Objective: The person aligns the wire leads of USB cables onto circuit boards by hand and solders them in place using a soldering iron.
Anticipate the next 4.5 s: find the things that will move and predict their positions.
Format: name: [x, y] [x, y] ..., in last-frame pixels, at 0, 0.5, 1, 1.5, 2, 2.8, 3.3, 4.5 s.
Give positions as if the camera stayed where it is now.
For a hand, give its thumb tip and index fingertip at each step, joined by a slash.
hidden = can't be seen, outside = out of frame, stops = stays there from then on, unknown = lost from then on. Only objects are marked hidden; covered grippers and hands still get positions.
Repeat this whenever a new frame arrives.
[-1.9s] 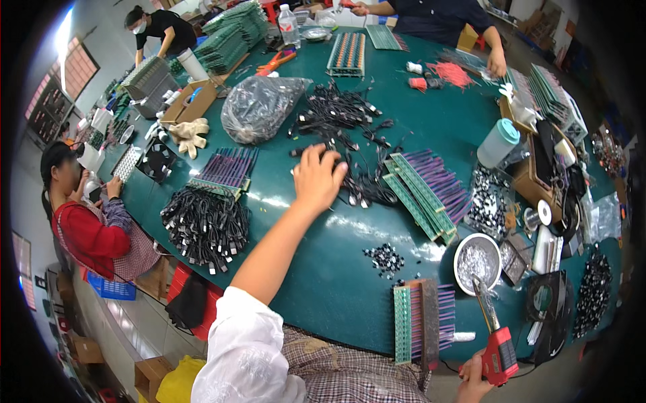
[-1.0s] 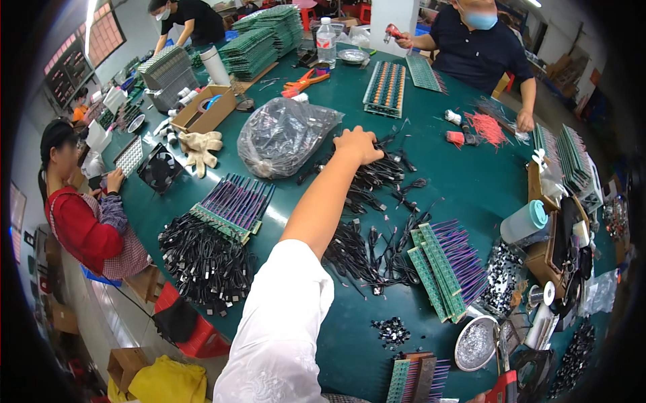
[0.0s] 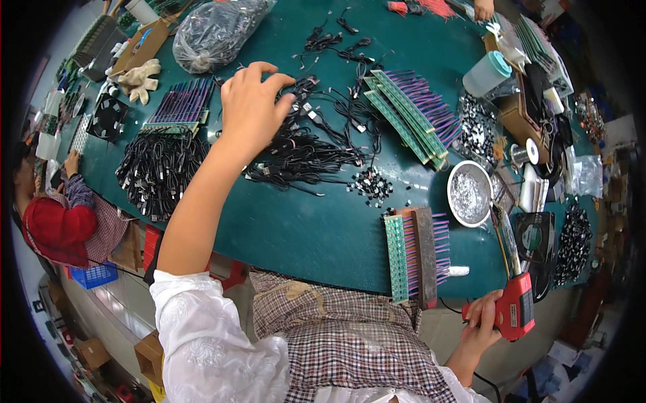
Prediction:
red soldering gun: [516, 294] [516, 308] [499, 286] [450, 256] [491, 256] [456, 303] [453, 299] [456, 310]
black USB cable: hidden [331, 140] [373, 249] [390, 284] [370, 257] [327, 237] [326, 234] [322, 222]
left hand: [286, 96]/[288, 85] [350, 132]/[353, 125] [394, 246]/[399, 235] [403, 284]/[402, 279] [382, 248]/[381, 249] [381, 223]/[378, 224] [381, 223]/[380, 222] [379, 229]/[378, 225]
right hand: [487, 301]/[494, 289] [486, 313]/[493, 302] [455, 297]/[472, 287] [408, 285]/[434, 258] [439, 277]/[453, 263] [425, 326]/[430, 308] [426, 317]/[431, 305] [422, 331]/[429, 313]

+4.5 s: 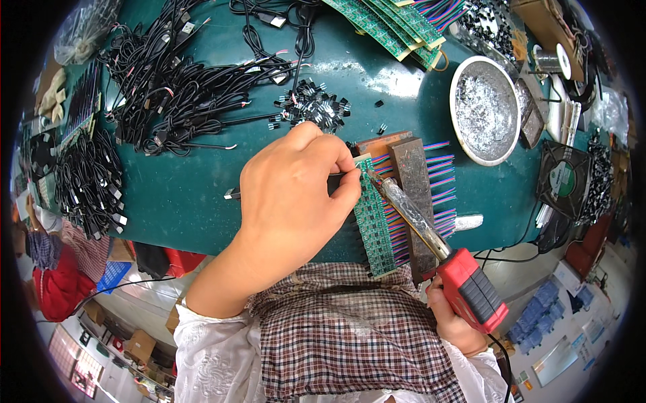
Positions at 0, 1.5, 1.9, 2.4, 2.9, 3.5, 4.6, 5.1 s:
red soldering gun: [462, 274] [482, 266] [488, 270] [473, 278] [457, 272] [457, 272] [472, 273] [484, 271]
black USB cable: [238, 192] [245, 209] stops
black USB cable: hidden [224, 81] [123, 121] [333, 194] [334, 186] [333, 185] hidden hidden
left hand: [343, 171]/[338, 168] [236, 73]/[232, 62] [91, 95]/[87, 84] [351, 184]/[343, 182] [346, 175]/[340, 177] [345, 176]/[341, 175] [342, 179]/[338, 178] [348, 179]/[342, 175]
right hand: [419, 297]/[428, 277] [436, 288]/[442, 275] [440, 288]/[444, 279] [429, 299]/[437, 281] [418, 290]/[425, 277] [418, 290]/[424, 277] [425, 296]/[433, 278] [433, 293]/[441, 278]

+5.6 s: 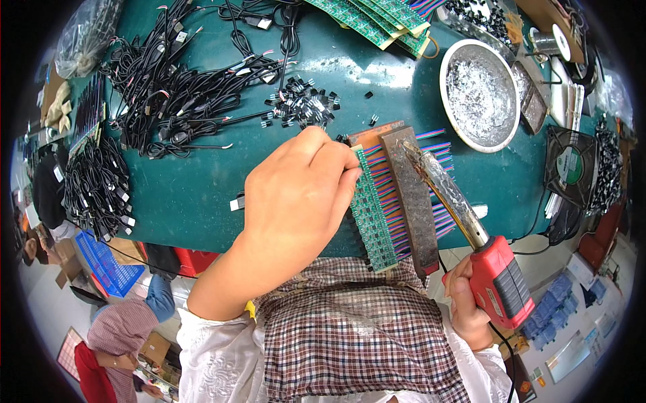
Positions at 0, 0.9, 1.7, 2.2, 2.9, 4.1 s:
red soldering gun: [495, 264] [499, 258] [458, 274] [454, 272] [473, 271] [484, 268]
black USB cable: hidden [349, 179] [334, 183] [342, 185] [342, 185] hidden
left hand: [346, 171]/[344, 166] [356, 173]/[348, 169] [343, 176]/[334, 173] [343, 174]/[335, 174] [342, 175]/[335, 174] [298, 192]/[294, 189]
right hand: [445, 285]/[451, 267] [449, 279]/[455, 261] [424, 288]/[431, 275] [421, 288]/[427, 277] [426, 297]/[434, 278] [435, 290]/[440, 276]

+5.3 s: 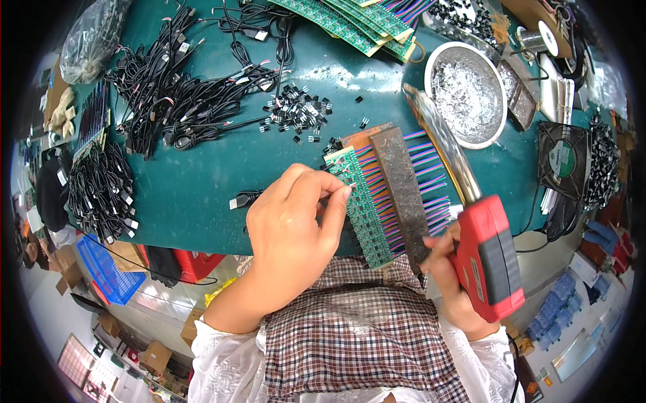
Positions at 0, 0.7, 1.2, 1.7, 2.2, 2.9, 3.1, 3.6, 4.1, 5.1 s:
red soldering gun: [485, 232] [452, 267] [460, 268] [467, 270] [459, 272] [463, 270] [462, 270] [466, 269] [474, 264] [452, 197]
black USB cable: [323, 207] [247, 224] [247, 224] [247, 226] [248, 224] [250, 223] [251, 223] [248, 225] stops
black USB cable: hidden hidden hidden hidden hidden hidden hidden hidden [205, 135] [347, 245]
left hand: [339, 190]/[333, 192] [333, 181]/[326, 187] [338, 187]/[328, 188] [338, 189]/[329, 191] [340, 185]/[332, 189] [342, 187]/[333, 189] [342, 187]/[333, 189] [343, 187]/[333, 188] [214, 127]/[204, 119] [372, 241]/[378, 233]
right hand: [423, 263]/[432, 250] [416, 293]/[422, 274] [418, 295]/[423, 277] [425, 299]/[428, 278] [421, 301]/[424, 281] [422, 301]/[426, 282] [421, 301]/[426, 281] [425, 298]/[427, 281] [430, 292]/[432, 281] [389, 245]/[415, 212]

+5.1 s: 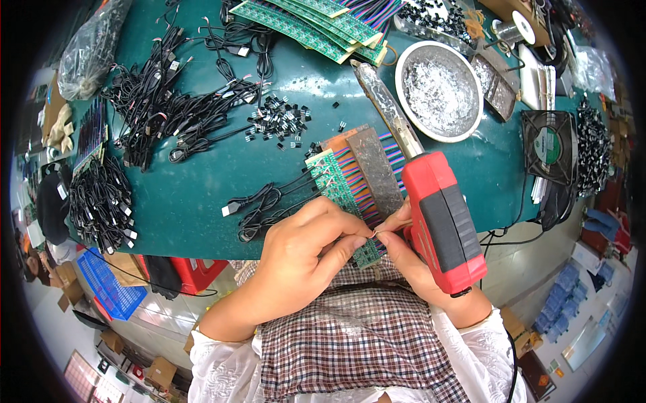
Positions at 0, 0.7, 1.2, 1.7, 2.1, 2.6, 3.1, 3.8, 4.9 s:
red soldering gun: [434, 191] [460, 179] [436, 196] [473, 264] [441, 273] [438, 273] [451, 275] [449, 272] [449, 278]
black USB cable: [333, 245] [330, 242] [335, 251] [312, 201] [313, 201] [313, 200] [314, 200] [315, 200] [311, 188]
left hand: [357, 239]/[362, 231] [356, 244]/[361, 238] [352, 244]/[352, 235] [327, 196]/[319, 195] [324, 194]/[320, 193] [325, 195]/[321, 194] [325, 198]/[318, 196] [324, 194]/[320, 193] [313, 204]/[324, 196]
right hand: [375, 243]/[399, 209] [384, 258]/[400, 204] [381, 246]/[404, 206] [417, 297]/[427, 278] [410, 287]/[421, 271] [413, 288]/[416, 275] [414, 292]/[422, 282] [413, 289]/[422, 280] [416, 294]/[425, 279]

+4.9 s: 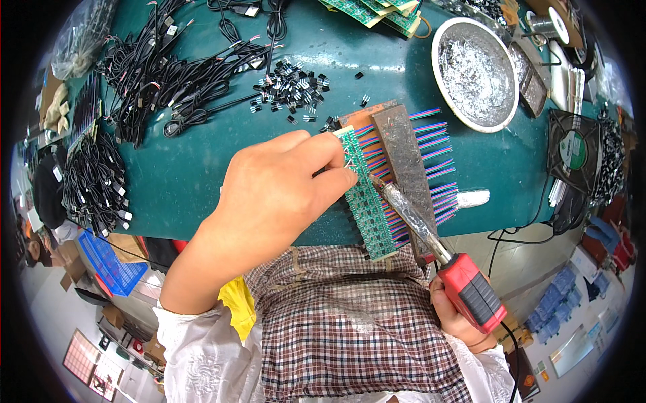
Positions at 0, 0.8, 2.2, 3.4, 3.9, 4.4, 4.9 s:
red soldering gun: [462, 276] [455, 275] [473, 272] [491, 244] [497, 211] [525, 210] [471, 232]
black USB cable: [325, 169] hidden hidden [284, 221] stops
black USB cable: hidden hidden hidden [309, 238] [368, 269] [343, 250] [348, 246]
left hand: [326, 186]/[339, 179] [323, 195]/[343, 180] [334, 200]/[344, 186] [339, 228]/[335, 224] [386, 270]/[385, 262] [369, 249]/[367, 235] [373, 240]/[368, 235]
right hand: [427, 289]/[438, 275] [421, 285]/[433, 276] [430, 294]/[437, 278] [417, 272]/[436, 256] [406, 260]/[442, 226] [432, 258]/[476, 215] [396, 259]/[430, 229]

